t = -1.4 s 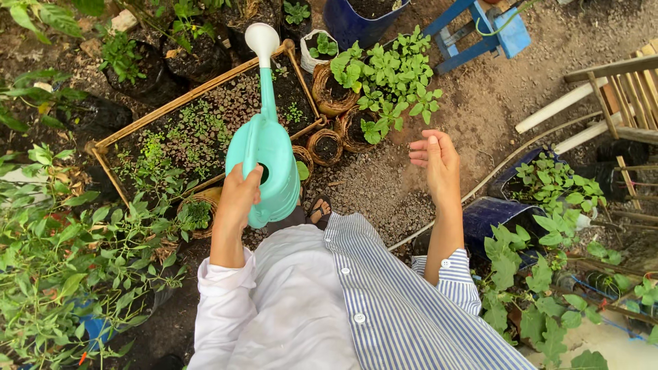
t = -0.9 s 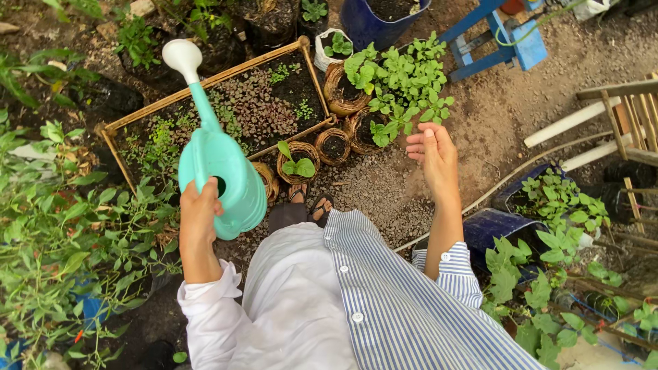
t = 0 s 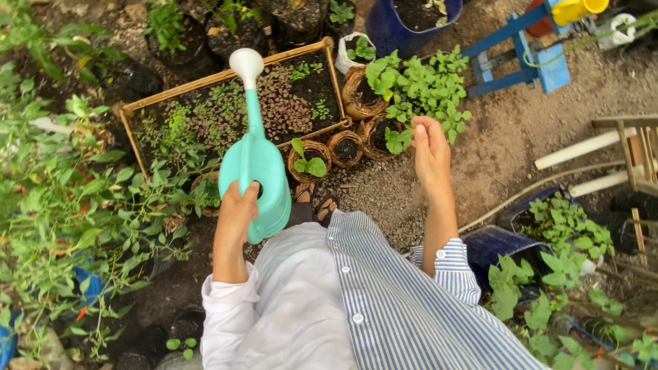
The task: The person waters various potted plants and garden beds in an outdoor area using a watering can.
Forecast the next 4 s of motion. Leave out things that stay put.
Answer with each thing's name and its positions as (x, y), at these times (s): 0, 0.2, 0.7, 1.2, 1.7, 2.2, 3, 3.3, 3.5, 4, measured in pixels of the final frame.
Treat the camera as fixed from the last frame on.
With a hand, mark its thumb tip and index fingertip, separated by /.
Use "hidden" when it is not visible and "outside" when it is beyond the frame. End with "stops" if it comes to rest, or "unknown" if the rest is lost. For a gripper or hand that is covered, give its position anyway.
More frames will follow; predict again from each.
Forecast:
turquoise watering can: (255, 178) (287, 154) (342, 127) (350, 146) (341, 129) (411, 110) (403, 100) (385, 85) (386, 87) (411, 129)
left hand: (255, 183)/(256, 186) (289, 160)/(289, 164) (345, 131)/(342, 133) (347, 148)/(338, 157) (347, 130)/(339, 137) (423, 107)/(411, 113) (406, 94)/(399, 103) (386, 83)/(380, 91) (390, 89)/(381, 97) (415, 130)/(405, 134)
right hand: (419, 125)/(413, 121) (446, 141)/(440, 136) (453, 166)/(445, 158) (482, 191)/(473, 182) (486, 203)/(478, 195) (534, 190)/(522, 184) (586, 149)/(569, 146) (577, 141)/(560, 138) (569, 140)/(553, 138) (559, 152)/(543, 149)

